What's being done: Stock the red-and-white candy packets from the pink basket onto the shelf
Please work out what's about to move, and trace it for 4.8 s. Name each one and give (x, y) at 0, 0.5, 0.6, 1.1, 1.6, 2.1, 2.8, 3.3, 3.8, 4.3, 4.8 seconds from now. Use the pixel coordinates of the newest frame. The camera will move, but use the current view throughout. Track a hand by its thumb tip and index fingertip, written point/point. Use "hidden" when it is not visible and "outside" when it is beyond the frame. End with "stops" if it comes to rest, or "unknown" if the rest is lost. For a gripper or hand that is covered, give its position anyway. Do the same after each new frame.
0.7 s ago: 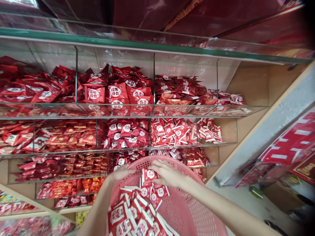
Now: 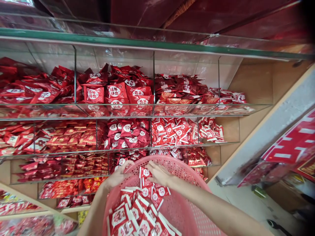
pink perforated plastic basket: (161, 209) (162, 210) (162, 210) (162, 210) (163, 212) (164, 212) (166, 213) (166, 212) (164, 209) (166, 211) (166, 213)
red-and-white candy packet: (146, 174) (142, 176) (142, 176) (140, 179) (140, 182) (141, 179) (149, 180) stops
red-and-white candy packet: hidden hidden hidden hidden hidden hidden hidden hidden hidden (191, 127) (175, 148)
left hand: (133, 174)/(136, 166) (137, 173)/(134, 177) (137, 173)/(135, 177) (136, 176)/(137, 176) (136, 178)/(135, 179) (136, 177)/(134, 179) (137, 176)/(138, 174) stops
right hand: (148, 179)/(145, 170) (145, 182)/(141, 173) (144, 183)/(140, 173) (144, 185)/(139, 176) (143, 174)/(144, 178) (145, 171)/(146, 174) (163, 183)/(165, 179) unknown

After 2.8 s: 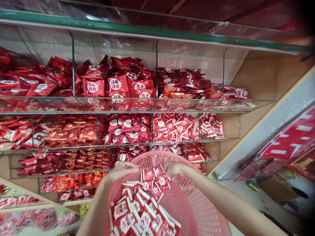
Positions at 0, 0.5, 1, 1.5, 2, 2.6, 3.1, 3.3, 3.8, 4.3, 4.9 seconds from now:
pink perforated plastic basket: (166, 206) (166, 204) (165, 202) (166, 204) (167, 206) (167, 206) (167, 206) (167, 206) (167, 205) (163, 201) (159, 194)
red-and-white candy packet: hidden hidden hidden (192, 123) (176, 144) (160, 172) hidden hidden hidden hidden hidden

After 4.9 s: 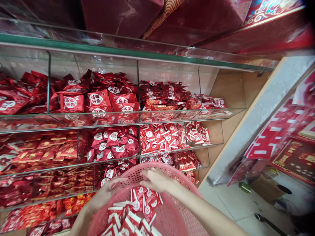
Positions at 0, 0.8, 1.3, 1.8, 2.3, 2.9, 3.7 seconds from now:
pink perforated plastic basket: (149, 215) (153, 212) (157, 219) (155, 218) (154, 218) (153, 215) (152, 216)
red-and-white candy packet: hidden (173, 134) (142, 177) (129, 190) (129, 191) (129, 192) (141, 185)
left hand: (123, 186)/(127, 181) (124, 186)/(126, 189) (124, 188)/(127, 190) (125, 184)/(127, 189) (125, 189)/(125, 193) (124, 189)/(121, 193) (127, 187)/(128, 185)
right hand: (141, 183)/(142, 178) (167, 137)/(170, 137) (144, 180)/(143, 174) (128, 199)/(128, 190) (127, 197)/(129, 193) (131, 185)/(133, 189) (142, 180)/(145, 179)

